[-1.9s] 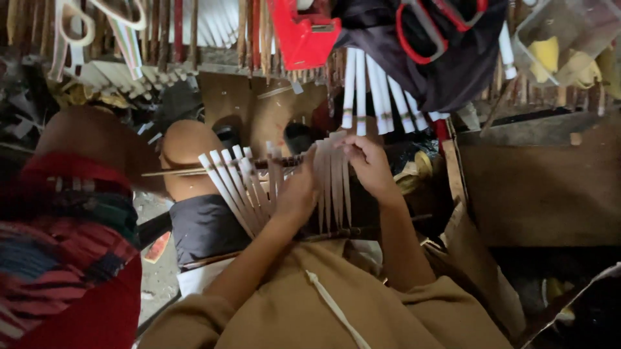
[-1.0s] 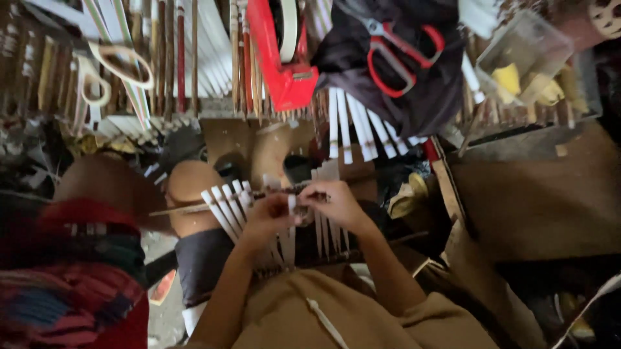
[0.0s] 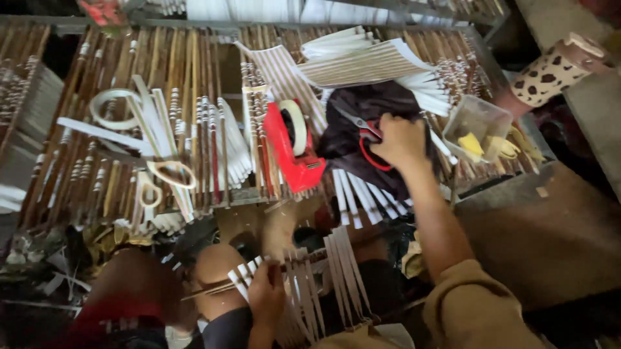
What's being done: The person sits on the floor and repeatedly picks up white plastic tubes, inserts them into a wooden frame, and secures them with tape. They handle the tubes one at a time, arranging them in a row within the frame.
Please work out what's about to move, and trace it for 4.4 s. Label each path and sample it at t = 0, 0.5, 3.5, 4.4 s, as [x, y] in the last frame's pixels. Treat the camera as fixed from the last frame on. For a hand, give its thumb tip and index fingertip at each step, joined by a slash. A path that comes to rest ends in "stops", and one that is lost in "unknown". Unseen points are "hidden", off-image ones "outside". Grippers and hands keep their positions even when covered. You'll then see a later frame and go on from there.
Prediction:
red-handled scissors: [369, 134] [347, 122] [323, 117] [323, 117]
black cloth: [374, 131] [374, 131] hidden [412, 150]
right hand: [373, 145]/[385, 129] [346, 133]/[360, 122] unknown

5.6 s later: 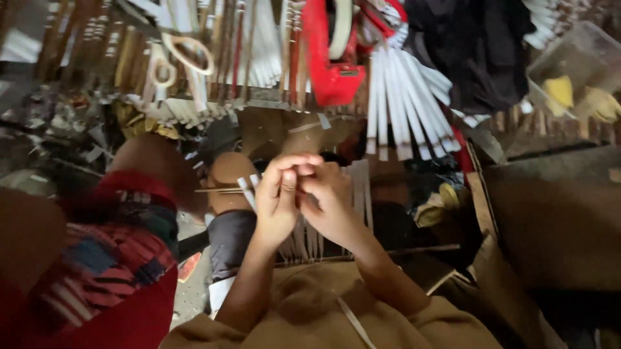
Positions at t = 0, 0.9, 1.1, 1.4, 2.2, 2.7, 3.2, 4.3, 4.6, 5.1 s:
wooden stick frame with white plastic tubes: [306, 221] [317, 213] [313, 213] [309, 211] [308, 211] [309, 213] [308, 214] [308, 211] [307, 216] [310, 210]
small piece of tape: hidden [358, 157] [357, 178] [354, 174] [336, 179] [324, 184] [327, 186] hidden hidden hidden
left hand: [287, 167]/[306, 159] [318, 187]/[322, 179] [335, 202]/[332, 192] [339, 202]/[329, 167] [340, 192]/[335, 184] [332, 201]/[331, 192] [327, 198]/[330, 192] [286, 171]/[303, 178] [330, 199]/[334, 184] [350, 197]/[349, 179]
right hand: [290, 191]/[300, 197] [360, 168]/[357, 171] [360, 181]/[360, 183] [356, 177]/[365, 174] [336, 183]/[336, 184] [327, 188]/[332, 196] [328, 193]/[337, 194] [305, 192]/[300, 169] [357, 173]/[357, 167] [370, 178]/[373, 173]

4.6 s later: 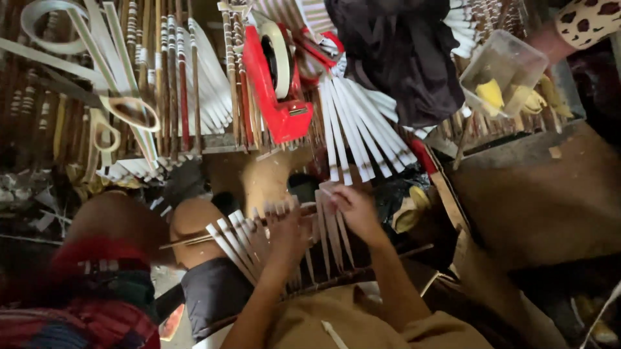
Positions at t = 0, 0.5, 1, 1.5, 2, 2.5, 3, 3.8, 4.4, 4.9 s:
small piece of tape: [326, 192] [334, 200] [323, 205] [312, 218] hidden hidden hidden hidden hidden hidden
left hand: [306, 226]/[308, 210] [325, 219]/[321, 203] [334, 219]/[322, 205] [322, 219]/[324, 214] [289, 221]/[289, 220] [281, 213]/[282, 210] [279, 214]/[282, 211] [281, 213]/[282, 210] [278, 214]/[280, 211] [228, 209]/[243, 187]
right hand: [328, 197]/[327, 191] [340, 201]/[342, 195] [325, 212]/[327, 205] [312, 227]/[309, 199] [264, 202]/[264, 165] [289, 93]/[299, 110] [295, 119]/[310, 131] [309, 105]/[311, 99] [302, 124]/[317, 93] [256, 235]/[262, 245]

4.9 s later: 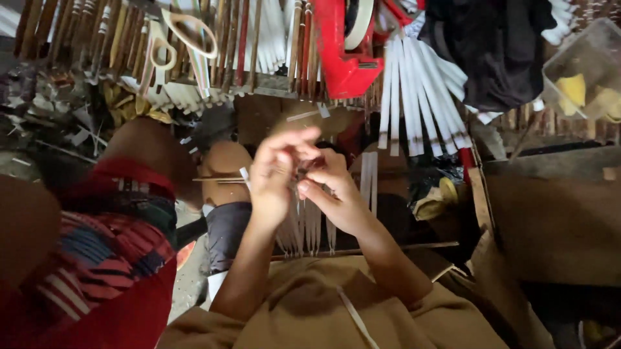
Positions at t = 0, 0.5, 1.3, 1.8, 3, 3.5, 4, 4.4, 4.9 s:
small piece of tape: hidden [323, 167] [386, 162] [365, 171] [347, 188] hidden hidden hidden hidden
small piece of tape: hidden hidden hidden hidden hidden hidden [303, 169] [380, 165] [357, 175]
left hand: [281, 150]/[297, 132] [304, 160]/[310, 145] [355, 199]/[350, 177] [354, 189]/[351, 172] [349, 196]/[356, 186] [290, 164]/[295, 140] [286, 164]/[305, 161] [343, 198]/[339, 179] [352, 191]/[349, 174]
right hand: [299, 184]/[301, 196] [330, 173]/[336, 166] [387, 167]/[390, 168] [369, 172]/[374, 172] [325, 207]/[342, 146] [294, 190]/[303, 139] [323, 179]/[318, 168] [381, 167]/[377, 163] [361, 178]/[365, 171]

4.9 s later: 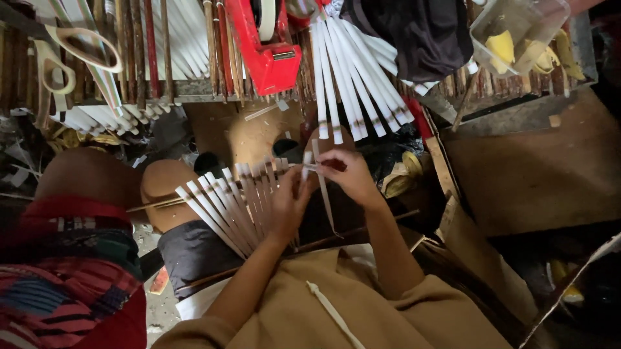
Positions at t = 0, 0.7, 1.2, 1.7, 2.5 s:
wooden stick frame with white plastic tubes: [264, 208] [265, 212] [261, 216] [260, 212] [252, 218]
small piece of tape: [310, 167] [289, 180] hidden hidden hidden
left hand: [309, 184]/[303, 167] [309, 198]/[296, 184] [287, 189]/[287, 173] [276, 181]/[276, 192] [217, 178]/[236, 170]
right hand: [315, 170]/[317, 162] [301, 181]/[298, 176] [263, 201]/[260, 151] [266, 27]/[284, 57] [235, 205]/[236, 210]

